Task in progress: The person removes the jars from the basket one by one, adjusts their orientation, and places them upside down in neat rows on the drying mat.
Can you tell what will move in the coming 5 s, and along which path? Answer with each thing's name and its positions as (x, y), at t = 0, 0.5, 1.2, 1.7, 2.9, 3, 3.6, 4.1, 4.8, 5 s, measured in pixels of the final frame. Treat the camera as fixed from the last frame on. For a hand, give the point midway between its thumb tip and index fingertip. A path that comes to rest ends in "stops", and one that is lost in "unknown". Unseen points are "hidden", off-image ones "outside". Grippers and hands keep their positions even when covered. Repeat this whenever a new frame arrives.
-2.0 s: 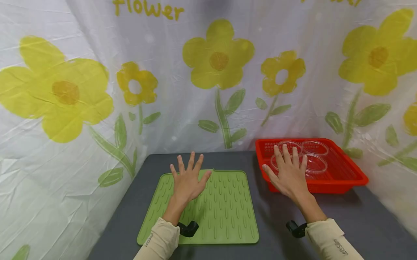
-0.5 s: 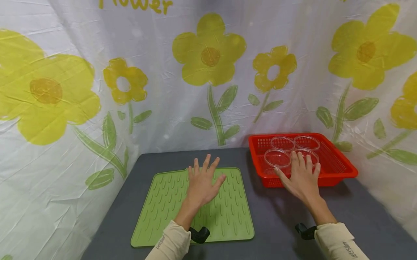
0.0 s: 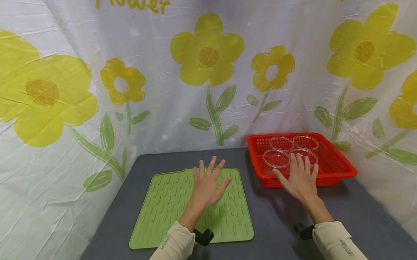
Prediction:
clear plastic jar: (275, 165) (275, 165) (275, 165) (273, 164) (269, 155) (267, 155) (256, 162) (246, 172) (240, 178) (234, 178)
right hand: (278, 162) (275, 161) (273, 158) (273, 159) (268, 147) (266, 148) (254, 154) (244, 166) (240, 171) (240, 173)

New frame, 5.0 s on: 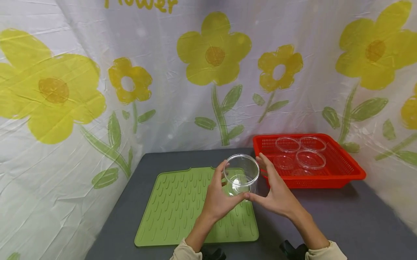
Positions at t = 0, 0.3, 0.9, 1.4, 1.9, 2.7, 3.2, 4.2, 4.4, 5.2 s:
clear plastic jar: (240, 178) (238, 175) (236, 175) (234, 183) stops
left hand: (233, 175) (227, 172) (221, 171) (226, 168) (225, 171) (208, 166) (208, 168) (232, 190) (231, 190) (224, 186)
right hand: (246, 173) (242, 179) (238, 178) (235, 186) (235, 189) (241, 184) (242, 181) (235, 182) stops

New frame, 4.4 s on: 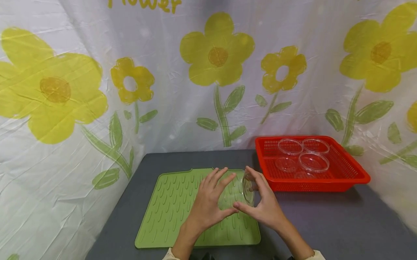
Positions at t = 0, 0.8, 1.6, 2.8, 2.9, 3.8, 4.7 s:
clear plastic jar: (235, 187) (234, 188) (232, 188) (199, 182) (194, 182) (171, 181) (170, 180)
left hand: (234, 192) (226, 189) (193, 180) (166, 207) (167, 207) (164, 206) (163, 207)
right hand: (236, 184) (236, 186) (233, 185) (199, 176) (195, 176) (171, 172) (171, 171)

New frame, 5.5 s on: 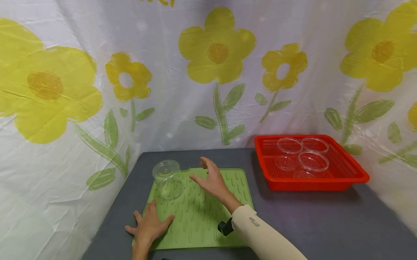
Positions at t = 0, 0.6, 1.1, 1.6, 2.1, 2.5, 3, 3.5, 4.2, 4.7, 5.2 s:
clear plastic jar: (310, 166) (310, 166) (310, 166) (310, 166) (310, 166) (310, 166) (310, 166) (310, 163) (310, 155) (299, 152) (274, 160)
right hand: (192, 165) (216, 162) (244, 154) (285, 152) (311, 154) (311, 160) (310, 162) (312, 157) (312, 148) (300, 145) (276, 152)

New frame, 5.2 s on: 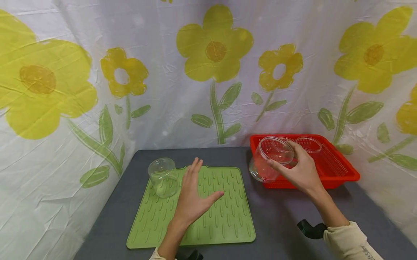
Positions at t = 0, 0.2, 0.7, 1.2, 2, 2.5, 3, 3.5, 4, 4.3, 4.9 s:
clear plastic jar: (271, 159) (259, 168) (242, 186) (237, 190) (236, 192) (237, 199) (238, 207) (238, 207) (238, 206) (238, 205) (233, 205)
left hand: (209, 175) (222, 173) (236, 181) (232, 184) (226, 185) (225, 187) (238, 197) (231, 196) (219, 193) (217, 193) (223, 198)
right hand: (272, 151) (260, 159) (241, 177) (238, 182) (237, 192) (236, 201) (235, 208) (239, 208) (250, 199) (247, 199) (240, 198)

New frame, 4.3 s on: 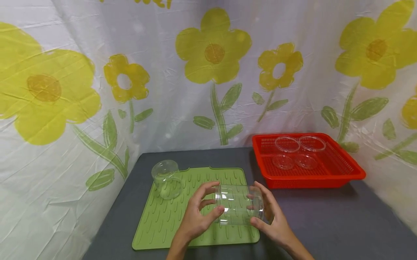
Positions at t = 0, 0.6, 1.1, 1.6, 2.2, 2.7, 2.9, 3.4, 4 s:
clear plastic jar: (239, 205) (234, 205) (232, 206) (232, 205) (227, 203) (225, 197) (226, 194) (219, 182) (205, 176)
left hand: (218, 194) (223, 199) (232, 207) (229, 204) (220, 202) (182, 198) (162, 198) (159, 211) (160, 214)
right hand: (248, 199) (242, 198) (234, 201) (232, 200) (229, 200) (226, 193) (226, 190) (217, 177) (204, 168)

